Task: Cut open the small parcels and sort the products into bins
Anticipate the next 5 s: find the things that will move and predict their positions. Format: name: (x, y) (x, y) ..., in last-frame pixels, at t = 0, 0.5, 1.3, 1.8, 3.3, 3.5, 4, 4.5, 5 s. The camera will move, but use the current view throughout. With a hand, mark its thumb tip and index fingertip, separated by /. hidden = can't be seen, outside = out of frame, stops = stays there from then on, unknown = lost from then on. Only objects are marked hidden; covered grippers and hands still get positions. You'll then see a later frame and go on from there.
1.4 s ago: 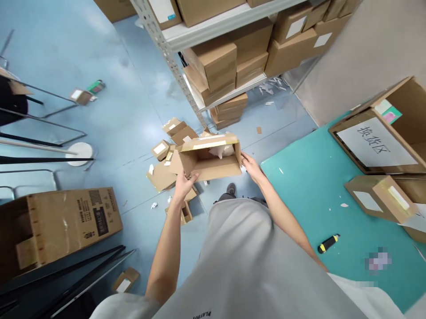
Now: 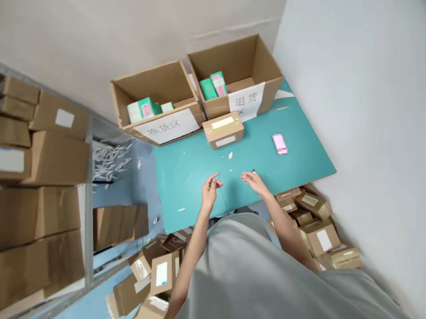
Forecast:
small taped cardboard parcel: hidden hidden (321, 300) (321, 300) (321, 300) (321, 300) (322, 295) outside outside
small parcel with yellowish tape: hidden hidden (337, 317) (337, 317) (337, 317) (337, 317) (337, 311) outside outside
left hand: (217, 177)/(219, 175) (251, 194)/(249, 188) (278, 280)/(278, 267) outside outside outside/(321, 310) (325, 316)/(315, 293) outside outside
right hand: (241, 175)/(239, 175) (263, 195)/(261, 196) (275, 299)/(272, 293) outside outside outside (328, 314)/(344, 318) outside outside

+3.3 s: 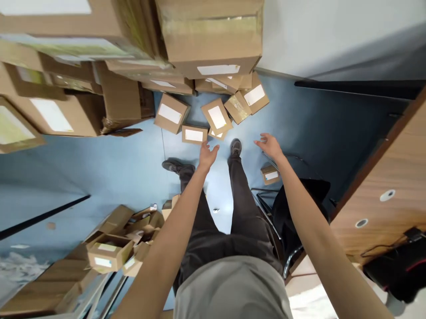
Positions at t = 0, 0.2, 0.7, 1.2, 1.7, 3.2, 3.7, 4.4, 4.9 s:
small taped cardboard parcel: (217, 117) (217, 117) (211, 114) (193, 161) outside outside outside outside outside
small parcel with yellowish tape: (238, 107) (238, 107) (235, 106) (225, 152) outside outside hidden hidden hidden
left hand: (218, 146)/(208, 141) (223, 137)/(204, 132) (229, 126)/(207, 122) (187, 170)/(186, 168) outside/(27, 252) outside outside outside outside
right hand: (253, 142)/(258, 135) (242, 134)/(254, 120) (235, 119)/(246, 103) (225, 164)/(242, 148) (5, 262)/outside outside outside outside (56, 278)/(86, 247)

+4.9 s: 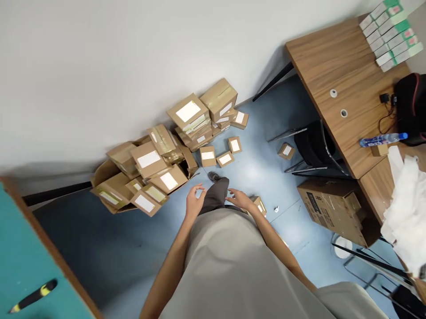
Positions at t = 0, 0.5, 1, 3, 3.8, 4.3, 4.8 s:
flat taped cardboard parcel: (240, 119) (240, 119) (240, 119) (158, 223) outside outside outside
left hand: (205, 190)/(204, 190) (232, 128)/(232, 129) (265, 136)/(267, 135) (146, 269)/(160, 238) outside outside outside
right hand: (226, 198)/(226, 189) (254, 142)/(256, 132) (242, 120)/(247, 108) (158, 226)/(153, 214) outside outside outside

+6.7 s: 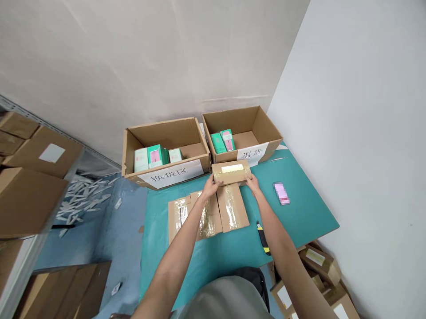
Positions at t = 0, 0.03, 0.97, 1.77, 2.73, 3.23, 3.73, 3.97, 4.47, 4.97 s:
long parcel with white labels: (232, 172) (232, 173) (220, 207) (217, 182) (221, 252) (222, 247) (222, 247) (222, 256) (218, 241) (219, 240)
small taped cardboard parcel: (180, 218) (180, 218) (180, 218) (183, 199) stops
small parcel with yellowish tape: (208, 215) (208, 215) (208, 215) (207, 210) (206, 193) stops
flat taped cardboard parcel: (232, 207) (232, 207) (232, 207) (230, 201) (229, 186) stops
left hand: (223, 181)/(219, 173) (223, 181)/(219, 172) (172, 228)/(172, 221) (181, 212)/(172, 205) (199, 268)/(196, 262) (199, 274)/(201, 269) (198, 277)/(199, 270) (196, 271)/(195, 264) (193, 273)/(194, 262) (203, 270)/(200, 257)
right hand: (243, 175)/(243, 172) (244, 174)/(244, 172) (251, 208)/(248, 203) (236, 188)/(234, 188) unknown

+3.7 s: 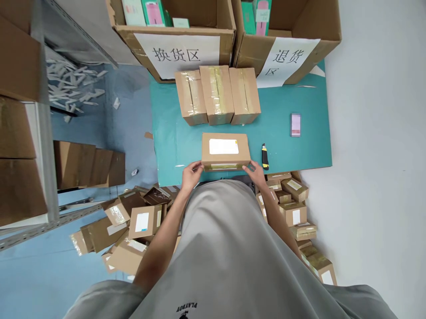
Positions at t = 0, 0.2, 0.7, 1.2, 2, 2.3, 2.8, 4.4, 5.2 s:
long parcel with white labels: (226, 151) (225, 156) (222, 147) (222, 147) (224, 155) (223, 154) (221, 152) (223, 155) (218, 157)
left hand: (203, 165)/(203, 162) (202, 158)/(201, 155) (198, 162)/(199, 157) (207, 163)/(204, 155) (200, 164)/(202, 162) (202, 171)/(203, 166) (197, 150)/(198, 152) (201, 161)/(202, 161) (198, 155)/(197, 156)
right hand: (242, 165)/(244, 158) (247, 157)/(247, 151) (245, 160)/(242, 156) (237, 161)/(238, 156) (245, 163)/(241, 164) (242, 169)/(239, 167) (244, 153)/(243, 155) unknown

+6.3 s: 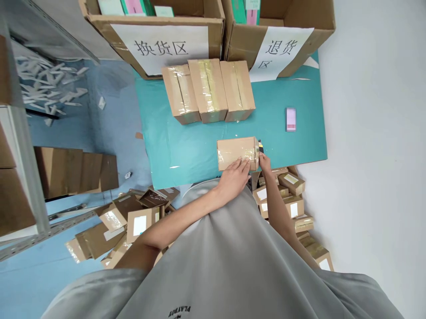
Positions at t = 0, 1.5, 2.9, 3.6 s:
long parcel with white labels: (238, 154) (189, 160) (215, 155) (215, 155)
small taped cardboard parcel: (181, 93) (181, 93) (181, 93) (191, 96)
small parcel with yellowish tape: (208, 90) (208, 90) (208, 90) (218, 93)
flat taped cardboard parcel: (238, 90) (238, 90) (238, 90) (246, 94)
left hand: (247, 175)/(250, 163) (168, 160)/(169, 162) (181, 145)/(178, 139) (191, 118)/(185, 112)
right hand: (259, 156)/(256, 157) (180, 183)/(170, 169) (245, 143)/(249, 140) (249, 112)/(255, 110)

